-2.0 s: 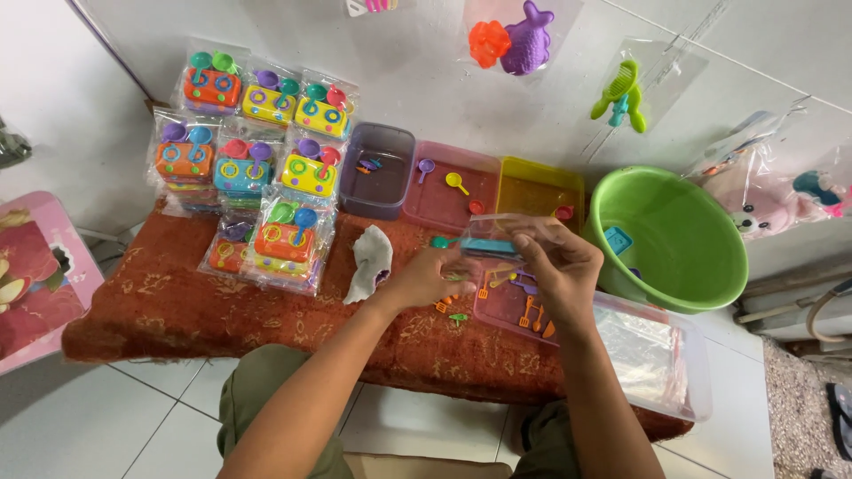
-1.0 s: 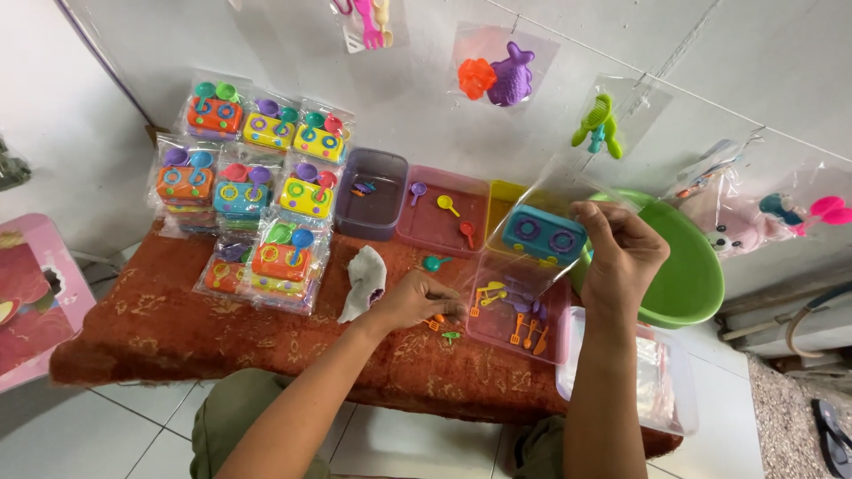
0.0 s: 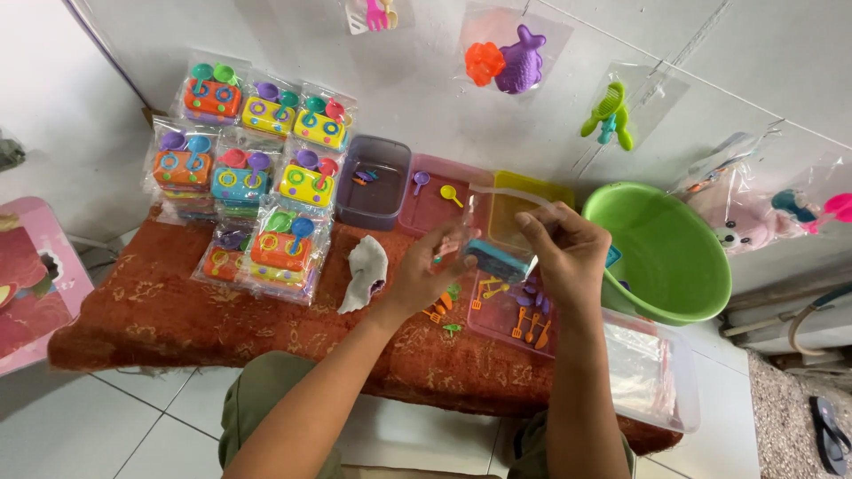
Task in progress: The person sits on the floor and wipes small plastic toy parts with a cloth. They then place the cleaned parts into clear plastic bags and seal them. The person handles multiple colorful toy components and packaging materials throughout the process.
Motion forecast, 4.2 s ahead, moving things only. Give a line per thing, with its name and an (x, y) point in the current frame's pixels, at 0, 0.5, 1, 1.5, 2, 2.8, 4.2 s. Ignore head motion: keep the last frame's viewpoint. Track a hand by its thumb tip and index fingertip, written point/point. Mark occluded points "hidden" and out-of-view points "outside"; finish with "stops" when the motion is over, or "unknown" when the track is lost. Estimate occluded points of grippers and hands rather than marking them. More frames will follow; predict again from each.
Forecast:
clear plastic bag: (506, 229) (486, 240) (486, 246) (475, 237) (419, 203) (412, 204) (471, 271)
blue toy stove: (497, 259) (478, 275) (477, 278) (460, 282) (416, 256) (415, 273) (425, 322)
green toy utensil set: (451, 290) (451, 290) (451, 290) (451, 290) (451, 290) hidden (519, 248)
left hand: (476, 263)/(471, 227) (465, 260)/(467, 258) (462, 272)/(467, 265) (498, 303)/(461, 233) (401, 226)/(411, 203) (400, 213)/(415, 200) (467, 274)/(468, 271)
right hand: (516, 217)/(519, 225) (495, 224)/(500, 233) (498, 220)/(502, 236) (491, 218)/(492, 231) (458, 262)/(458, 256) (447, 302)/(443, 298) (523, 251)/(523, 238)

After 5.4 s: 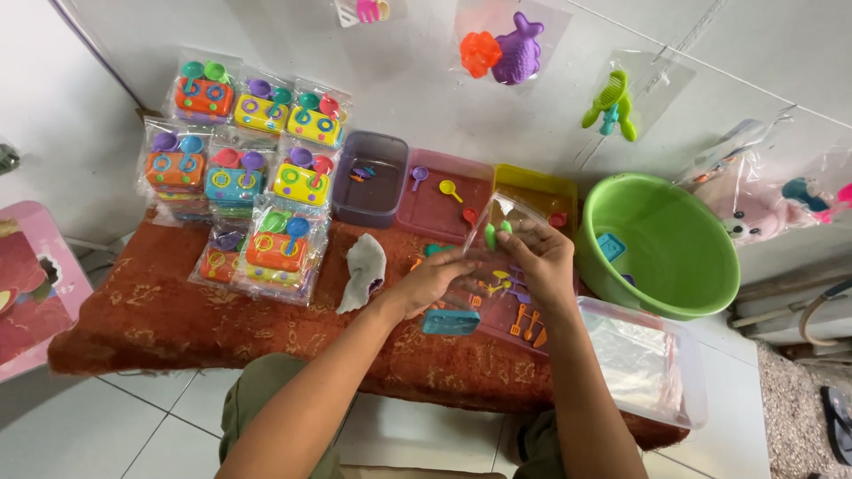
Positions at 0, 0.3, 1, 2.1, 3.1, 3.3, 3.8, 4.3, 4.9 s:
clear plastic bag: (482, 261) (508, 244) (466, 186) (483, 207) (509, 199) (513, 190) (515, 194) (518, 197) (478, 217)
blue toy stove: (450, 322) (473, 286) (463, 265) (464, 269) (465, 266) (469, 263) (468, 263) (467, 264) (449, 288)
green toy utensil set: (497, 233) (518, 228) (470, 238) (480, 245) (486, 254) (486, 253) (485, 259) (473, 267) (458, 291)
left hand: (474, 264)/(488, 253) (475, 301)/(482, 270) (459, 252)/(463, 241) (472, 251)/(475, 249) (465, 256)/(476, 252) (469, 262)/(477, 252) (468, 270)/(472, 260) (465, 256)/(469, 245) (463, 255)/(465, 229)
right hand: (497, 234)/(504, 226) (524, 230)/(530, 223) (487, 262)/(490, 248) (490, 254)/(492, 245) (495, 234)/(492, 256) (500, 238)/(496, 251) (495, 243)/(500, 241) (490, 248)/(499, 243) (468, 265)/(474, 256)

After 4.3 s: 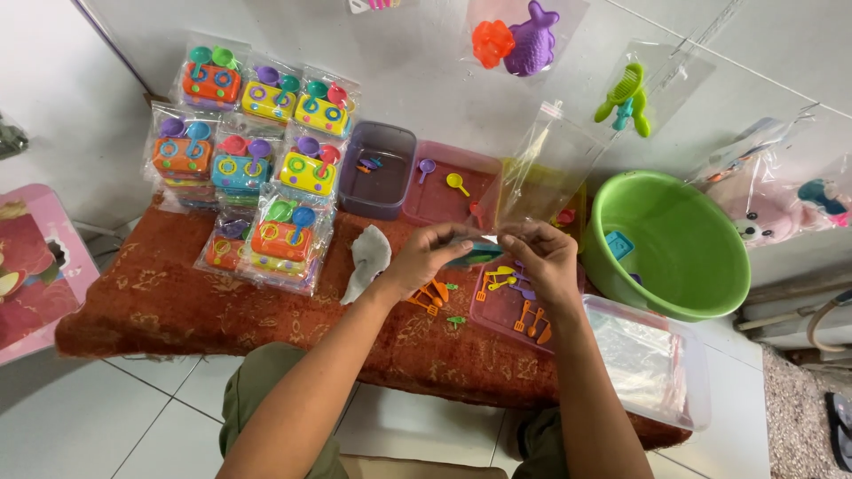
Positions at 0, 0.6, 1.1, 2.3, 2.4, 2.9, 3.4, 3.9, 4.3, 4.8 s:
clear plastic bag: (527, 186) (486, 206) (440, 181) (420, 173) (422, 174) (457, 209) (506, 257) (513, 257) (512, 256) (497, 234)
blue toy stove: (473, 254) (454, 278) (412, 249) (408, 253) (409, 255) (424, 279) (450, 310) (454, 307) (456, 302) (449, 302)
green toy utensil set: (479, 257) (463, 281) (414, 250) (416, 253) (416, 254) (432, 280) (457, 312) (462, 310) (463, 305) (458, 305)
small green toy piece: (455, 319) (455, 319) (455, 319) hidden hidden (505, 250) (560, 223) (554, 227) (552, 236) (535, 206)
left hand: (471, 245)/(476, 235) (469, 245)/(472, 218) (427, 197)/(439, 202) (426, 187)/(435, 195) (429, 188)/(437, 197) (449, 220)/(458, 222) (489, 274)/(497, 272) (493, 277)/(502, 271) (493, 270)/(500, 260) (484, 254)/(494, 244)
right hand: (497, 238)/(506, 233) (474, 255)/(481, 246) (458, 292)/(449, 290) (458, 324)/(456, 315) (453, 323)/(449, 315) (497, 261)/(508, 252) (555, 226)/(565, 216) (548, 232)/(558, 219) (555, 227)/(563, 219) (536, 201)/(548, 189)

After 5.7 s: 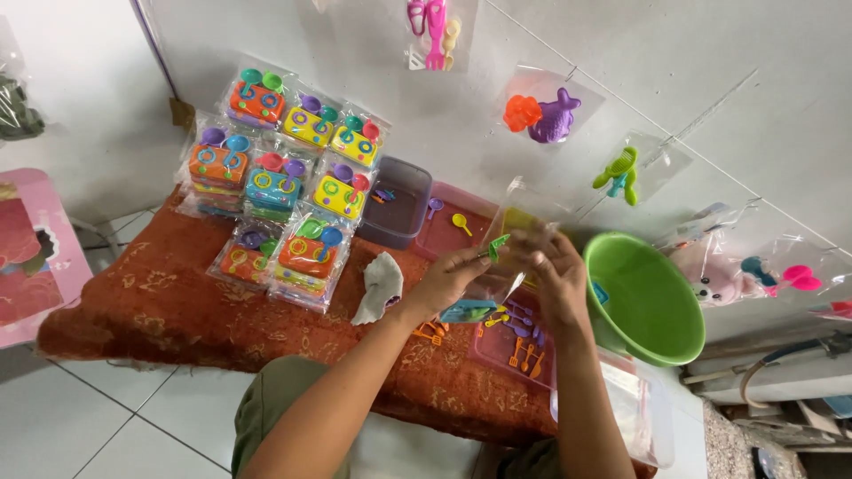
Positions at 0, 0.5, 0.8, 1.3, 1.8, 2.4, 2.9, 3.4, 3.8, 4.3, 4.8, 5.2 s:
clear plastic bag: (513, 246) (555, 266) (552, 270) (544, 264) (529, 246) (537, 255) (528, 249) (540, 259) (518, 250) (473, 219) (465, 217) (498, 268)
blue toy stove: (467, 311) (506, 313) (503, 316) (503, 317) (497, 305) (502, 305) (500, 304) (496, 306) (488, 306) (449, 274) (442, 283) (457, 323)
green toy utensil set: (477, 314) (513, 321) (511, 321) (514, 319) (506, 311) (515, 311) (510, 310) (504, 315) (493, 309) (451, 278) (449, 284) (463, 326)
small green toy piece: (497, 246) (540, 281) (532, 280) (500, 294) (491, 290) (503, 289) (501, 297) (487, 310) hidden hidden hidden hidden
orange toy utensil set: (430, 330) (430, 330) (430, 330) (430, 330) (430, 330) (430, 330) (430, 330) (430, 330) (430, 330) (430, 330) (449, 324) (565, 272)
left hand: (484, 262)/(490, 252) (508, 329)/(520, 302) (492, 311)/(503, 300) (497, 305)/(507, 288) (490, 297)/(498, 284) (510, 293)/(519, 276) (490, 286)/(497, 280) (486, 301)/(494, 284) (503, 280)/(504, 261) (456, 235)/(464, 231) (452, 234)/(459, 233) (483, 279)/(487, 277)
right hand: (532, 253)/(531, 228) (554, 270)/(558, 266) (560, 276)/(560, 259) (520, 297)/(528, 292) (516, 292)/(521, 292) (511, 292)/(514, 289) (523, 283)/(523, 275) (530, 277)/(531, 275) (508, 284)/(508, 281) (439, 327)/(440, 322) (464, 313)/(460, 308) (591, 278)/(615, 269)

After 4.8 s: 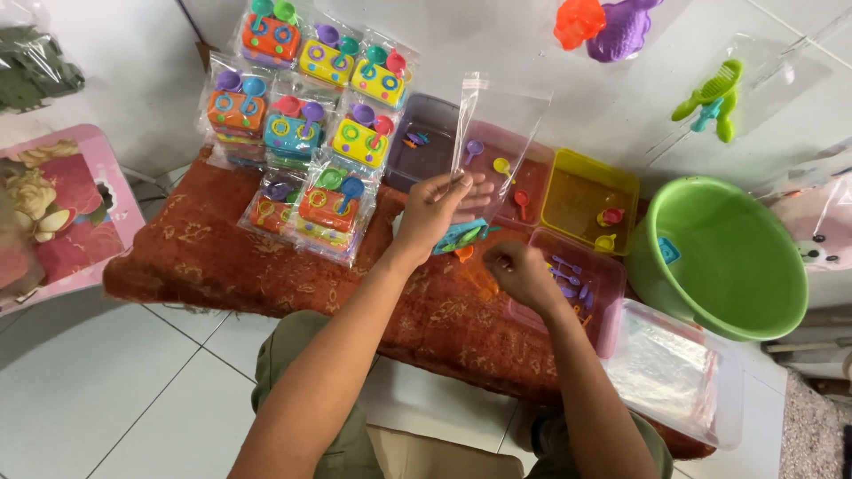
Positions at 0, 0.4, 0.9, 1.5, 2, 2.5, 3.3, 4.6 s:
clear plastic bag: (489, 157) (531, 218) (565, 247) (556, 234) (554, 216) (565, 200) (551, 166) (579, 188)
blue toy stove: (459, 236) (479, 279) (502, 296) (508, 287) (509, 276) (524, 246) stops
green toy utensil set: (467, 237) (486, 282) (508, 301) (513, 292) (516, 279) (531, 257) (531, 252) (530, 262)
orange toy utensil set: (479, 275) (620, 223) (619, 205) (566, 219) (558, 212) (556, 201) (527, 216) (530, 240)
left hand: (471, 178)/(483, 176) (512, 230)/(517, 227) (536, 259)/(542, 254) (539, 249)/(548, 237) (539, 230)/(549, 221) (519, 260)/(528, 225) (508, 246)/(518, 230) (511, 258)/(523, 238)
right hand: (492, 266)/(488, 260) (647, 233)/(680, 223) (648, 215)/(669, 211) (600, 218)/(608, 214) (571, 213)/(572, 197) (590, 195)/(591, 185) (560, 215)/(564, 205) (554, 218)/(555, 209)

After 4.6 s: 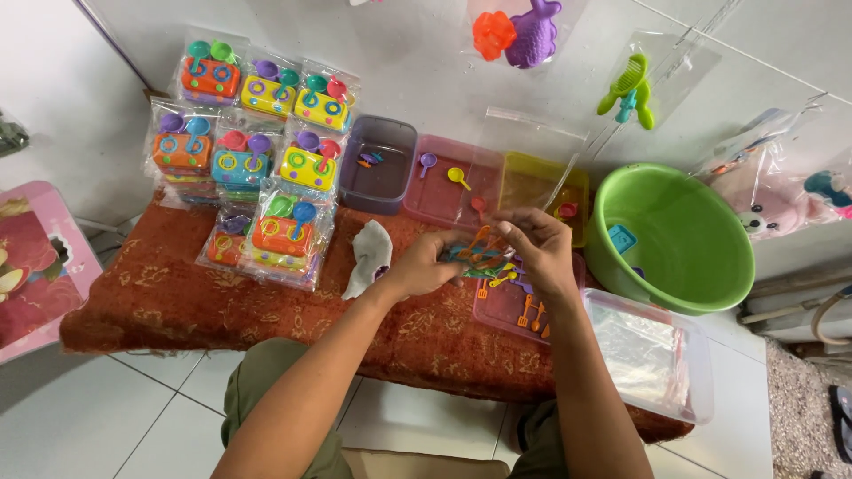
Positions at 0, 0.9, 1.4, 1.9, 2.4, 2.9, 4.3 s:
clear plastic bag: (516, 193) (523, 200) (521, 190) (419, 186) (410, 206) (428, 215) (449, 261)
blue toy stove: (474, 258) (474, 267) (497, 251) (418, 232) (423, 232) (432, 259) (440, 305)
orange toy utensil set: (482, 247) (477, 265) (455, 244) (435, 225) (415, 206) (435, 233) hidden
orange toy pan: (426, 257) (426, 257) (426, 257) (426, 257) (452, 238) (484, 214) (495, 219)
left hand: (466, 267)/(476, 247) (475, 267)/(481, 252) (489, 273)/(462, 203) (399, 189)/(392, 188) (363, 179)/(396, 189) (398, 184)/(425, 198) (473, 256)/(467, 275)
right hand: (495, 225)/(496, 215) (491, 233)/(492, 225) (499, 225)/(505, 224) (473, 233)/(475, 233) (415, 284)/(421, 275) (483, 227)/(483, 215) (481, 235)/(492, 217)

